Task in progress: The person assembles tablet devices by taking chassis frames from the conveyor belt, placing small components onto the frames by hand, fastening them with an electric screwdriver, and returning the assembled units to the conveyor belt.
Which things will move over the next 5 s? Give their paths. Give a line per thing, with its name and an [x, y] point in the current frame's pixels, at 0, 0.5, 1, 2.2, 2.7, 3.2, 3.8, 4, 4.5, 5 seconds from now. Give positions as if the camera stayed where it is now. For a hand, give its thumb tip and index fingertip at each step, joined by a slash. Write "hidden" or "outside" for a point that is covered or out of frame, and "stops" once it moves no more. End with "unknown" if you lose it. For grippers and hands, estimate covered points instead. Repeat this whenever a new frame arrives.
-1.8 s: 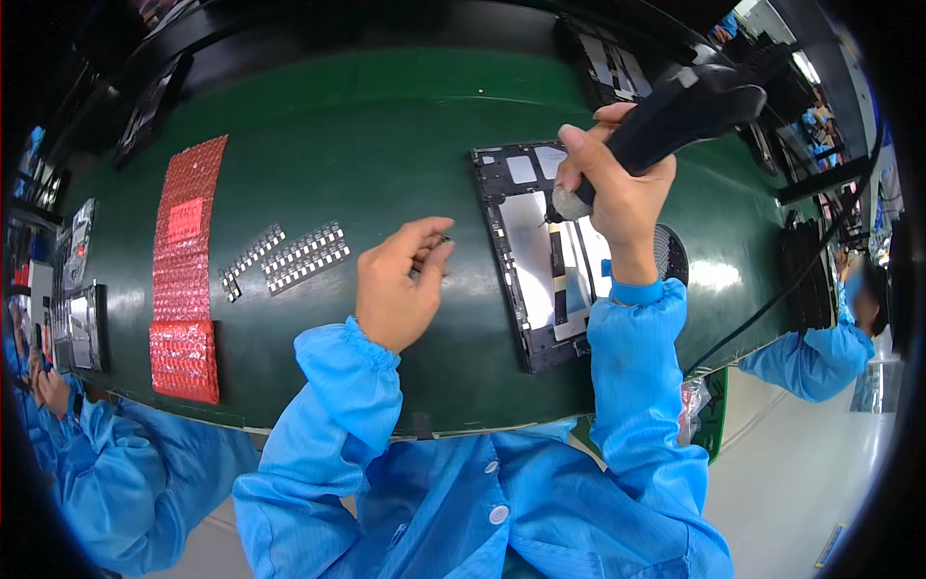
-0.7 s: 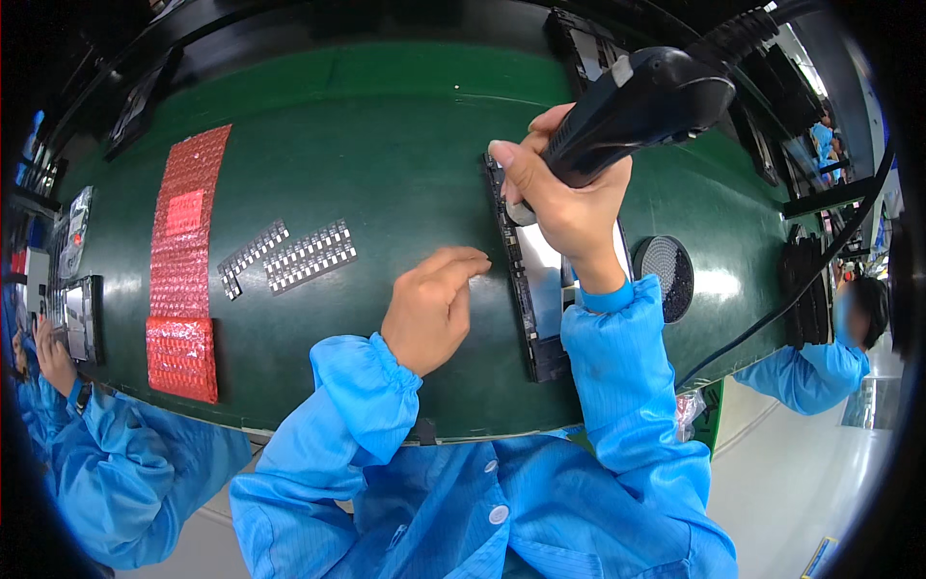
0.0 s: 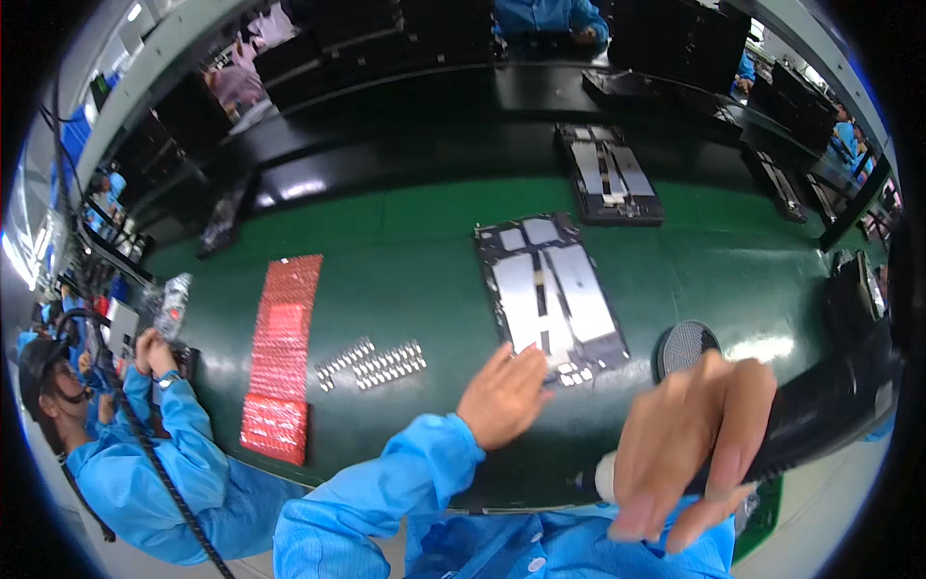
black electric screwdriver: [781, 427] [859, 450] [812, 383] [612, 317] [645, 310] [767, 283] [767, 291] [764, 289] [767, 293] [776, 300]
black tablet chassis with silver panels: [550, 300] [439, 173] [335, 189] stops
black tablet chassis with silver panels: [608, 174] [608, 174] [608, 174] [572, 161] [586, 176] [599, 336] [603, 353] [602, 354] [591, 360] [591, 360]
left hand: [546, 393]/[544, 360] [422, 241]/[426, 221] [530, 281]/[529, 262] [511, 190]/[522, 171] [536, 211]/[548, 180] [522, 424]/[556, 386] [562, 432]/[585, 428] [560, 427]/[577, 420] [531, 393]/[539, 384] [518, 357]/[517, 350]

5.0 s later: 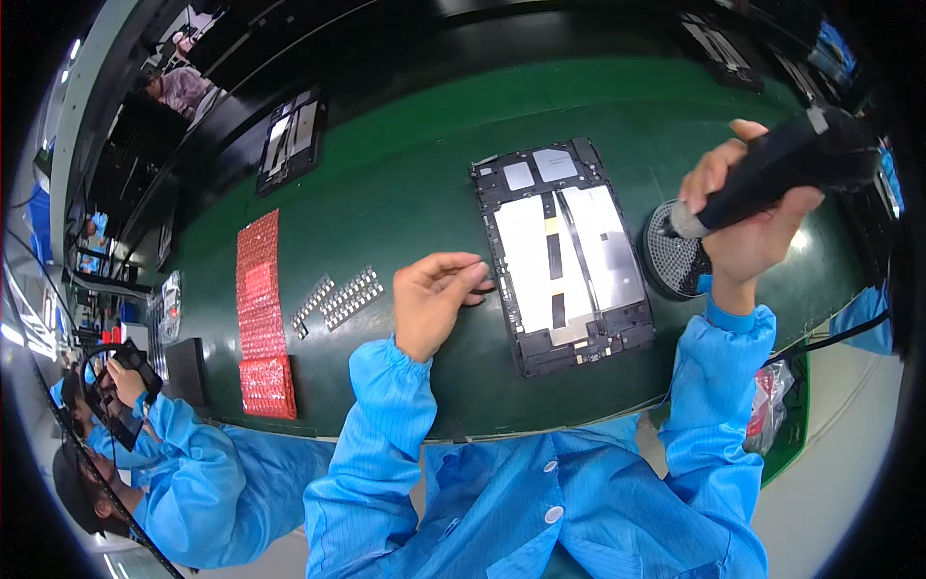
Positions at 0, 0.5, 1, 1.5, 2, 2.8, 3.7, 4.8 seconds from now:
black electric screwdriver: [774, 166] [524, 90] [483, 117] [490, 126] [592, 109] [773, 174] [778, 177] [506, 84]
wide strip of small metal brackets: [352, 297] [352, 297] [352, 297] [352, 297] [397, 295] [386, 307] [368, 304] [368, 304]
left hand: [477, 266]/[476, 259] [498, 227]/[492, 225] [492, 231]/[489, 226] [484, 252]/[478, 242] [459, 323]/[441, 289] [357, 310]/[349, 308] [441, 271]/[437, 270] [438, 248]/[436, 237]
right hand: [820, 202]/[726, 115] [575, 78]/[472, 82] [504, 112]/[442, 122] [498, 147]/[445, 148] [479, 181]/[501, 113] [706, 173]/[726, 158] [701, 169]/[721, 155] [430, 157]/[449, 126]

